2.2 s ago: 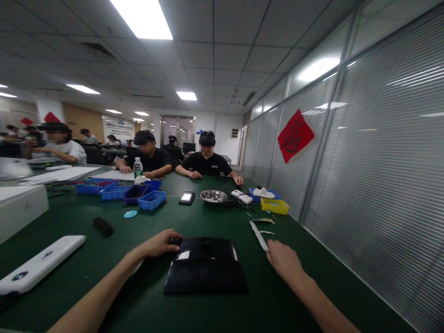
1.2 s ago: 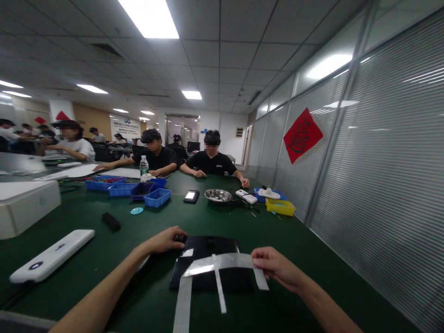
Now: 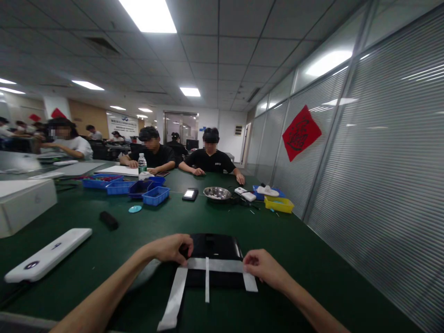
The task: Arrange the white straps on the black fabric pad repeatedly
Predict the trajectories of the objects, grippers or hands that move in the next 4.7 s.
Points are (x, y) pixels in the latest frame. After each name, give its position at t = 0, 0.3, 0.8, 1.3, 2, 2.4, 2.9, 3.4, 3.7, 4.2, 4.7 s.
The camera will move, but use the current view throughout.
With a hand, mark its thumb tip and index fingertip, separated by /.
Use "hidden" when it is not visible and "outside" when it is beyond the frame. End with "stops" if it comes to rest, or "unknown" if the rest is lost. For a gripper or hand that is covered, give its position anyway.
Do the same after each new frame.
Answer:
black rectangular pad: (211, 260) (211, 260) (211, 260) (211, 260) (211, 260) (211, 260) (211, 260) (211, 260) (211, 260) (210, 259) (218, 249)
white branched flat strap: (207, 265) (208, 265) (207, 265) (207, 266) (206, 265) (206, 265) (208, 265) (207, 265) (208, 264) (208, 264) (216, 249)
left hand: (186, 267)/(191, 258) (188, 266)/(202, 267) (191, 269)/(202, 268) (191, 269)/(202, 268) (191, 269)/(202, 267) (187, 269)/(197, 265) (185, 267)/(197, 267) (183, 269)/(192, 268) (182, 245)/(181, 249) (161, 229)/(160, 229) (161, 229)/(160, 229)
right hand: (243, 266)/(243, 267) (243, 267)/(242, 263) (217, 272)/(204, 273) (220, 293)/(202, 281) (204, 281)/(204, 269) (206, 286)/(204, 270) (233, 270)/(225, 271) (234, 269)/(226, 272) (234, 269)/(228, 271) (212, 245)/(207, 238) (225, 233)/(225, 231)

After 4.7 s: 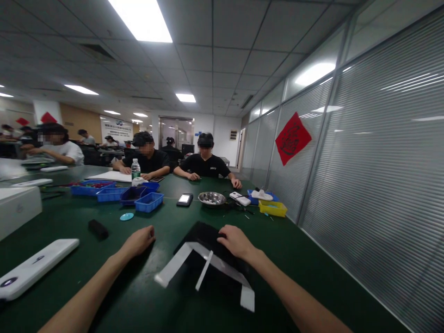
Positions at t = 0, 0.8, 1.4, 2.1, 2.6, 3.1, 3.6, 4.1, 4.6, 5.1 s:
black rectangular pad: (212, 256) (308, 256) (309, 258) (313, 259) (313, 259) (313, 259) (313, 259) (313, 259) (307, 259) (292, 241)
white branched flat strap: (210, 256) (297, 248) (297, 250) (297, 250) (298, 251) (293, 242) (266, 227) (259, 245) stops
right hand: (219, 239)/(219, 237) (315, 247)/(318, 252) (316, 247)/(324, 260) (313, 270)/(326, 290) (312, 270)/(323, 291) (307, 249)/(307, 256) (278, 237)/(277, 240) (276, 259)/(278, 262) (314, 247)/(317, 250) (298, 224)/(298, 223)

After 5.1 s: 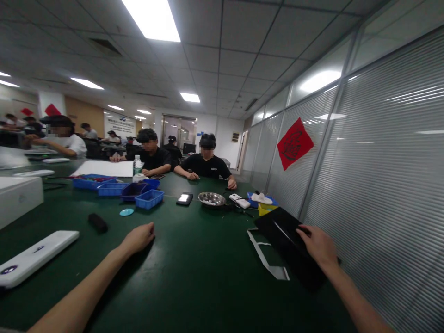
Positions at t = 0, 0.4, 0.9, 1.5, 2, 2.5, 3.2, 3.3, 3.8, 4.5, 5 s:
black rectangular pad: (291, 246) (214, 249) (196, 255) stops
white branched flat strap: (259, 250) (259, 250) (259, 250) (263, 248) (249, 217) (202, 247) (198, 262) stops
left hand: (153, 234)/(152, 234) (156, 233)/(156, 235) (168, 237)/(169, 236) (158, 236)/(161, 235) (166, 224)/(168, 223) (179, 230)/(182, 243) (179, 256)/(181, 256) (179, 256)/(181, 256) (179, 256)/(182, 256) (186, 262)/(195, 261) (189, 263)/(198, 268)
right hand: (297, 229)/(297, 228) (216, 229)/(215, 222) (203, 237)/(202, 230) (268, 263)/(269, 261) (275, 237)/(272, 234) (229, 251)/(226, 252) (225, 261)/(223, 264) (225, 261)/(223, 263) (226, 262)/(225, 263) (226, 263)/(225, 264) (210, 268)/(203, 271)

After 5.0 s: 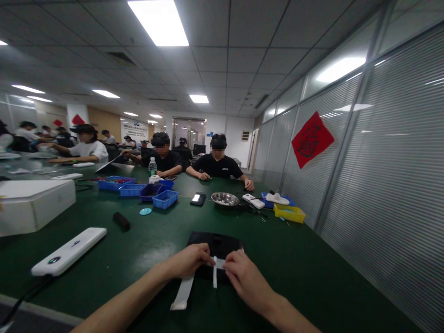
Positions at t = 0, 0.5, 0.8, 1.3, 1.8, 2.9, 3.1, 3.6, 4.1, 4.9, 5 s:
black rectangular pad: (216, 256) (216, 256) (216, 256) (216, 256) (216, 256) (216, 256) (216, 256) (216, 258) (217, 258) (304, 255) (319, 263)
white branched flat strap: (215, 263) (216, 262) (216, 263) (216, 262) (215, 262) (216, 262) (216, 262) (216, 262) (216, 262) (292, 242) (308, 250)
left hand: (207, 262)/(217, 268) (210, 265)/(219, 267) (212, 265)/(218, 267) (212, 264)/(216, 267) (211, 264)/(215, 267) (172, 237)/(172, 239) (168, 235)/(168, 235) (169, 236)/(169, 231) stops
right hand: (228, 268)/(222, 271) (217, 287)/(210, 277) (217, 295)/(210, 285) (218, 287)/(211, 276) (226, 274)/(220, 277) (238, 253)/(236, 256) (226, 249)/(222, 242) (218, 242)/(215, 238) (218, 242)/(215, 238) (310, 244)/(310, 248) (329, 252)/(330, 258)

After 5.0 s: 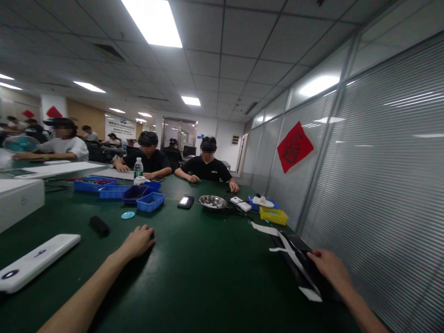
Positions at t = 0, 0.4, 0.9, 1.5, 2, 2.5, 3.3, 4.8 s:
black rectangular pad: (297, 263) (316, 280) (319, 279) (319, 279) (319, 279) (319, 279) (289, 252) (208, 271)
white branched flat strap: (289, 251) (302, 269) (303, 269) (302, 265) (271, 219) (256, 253) stops
left hand: (153, 240)/(153, 236) (153, 241)/(153, 236) (153, 240)/(153, 237) (154, 240)/(152, 236) (153, 240)/(153, 237) (153, 240)/(152, 237) (149, 238)/(152, 236) (177, 261)/(184, 242)
right hand: (307, 251)/(307, 257) (322, 267)/(324, 274) (329, 279)/(341, 294) (328, 285)/(329, 278) (290, 244)/(286, 234) (282, 257)/(281, 258) (302, 239)/(303, 240) (227, 250)/(228, 241)

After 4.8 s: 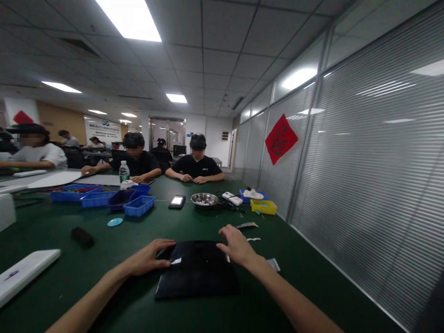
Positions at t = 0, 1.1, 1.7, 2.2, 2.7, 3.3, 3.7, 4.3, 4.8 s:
white branched flat strap: (248, 242) (240, 213) (200, 260) (197, 269) (197, 272) stops
left hand: (169, 263)/(176, 242) (162, 282)/(176, 252) (168, 265)/(174, 254) (173, 275)/(179, 266) (173, 274)/(180, 267) (170, 277)/(183, 273) (181, 275)/(188, 279) stops
right hand: (218, 245)/(219, 236) (265, 236)/(262, 233) (231, 260)/(229, 260) (230, 267)/(226, 268) (228, 270)/(226, 269) (228, 271)/(226, 270) (221, 269)/(211, 266) (206, 284)/(191, 285) (208, 303)/(192, 296)

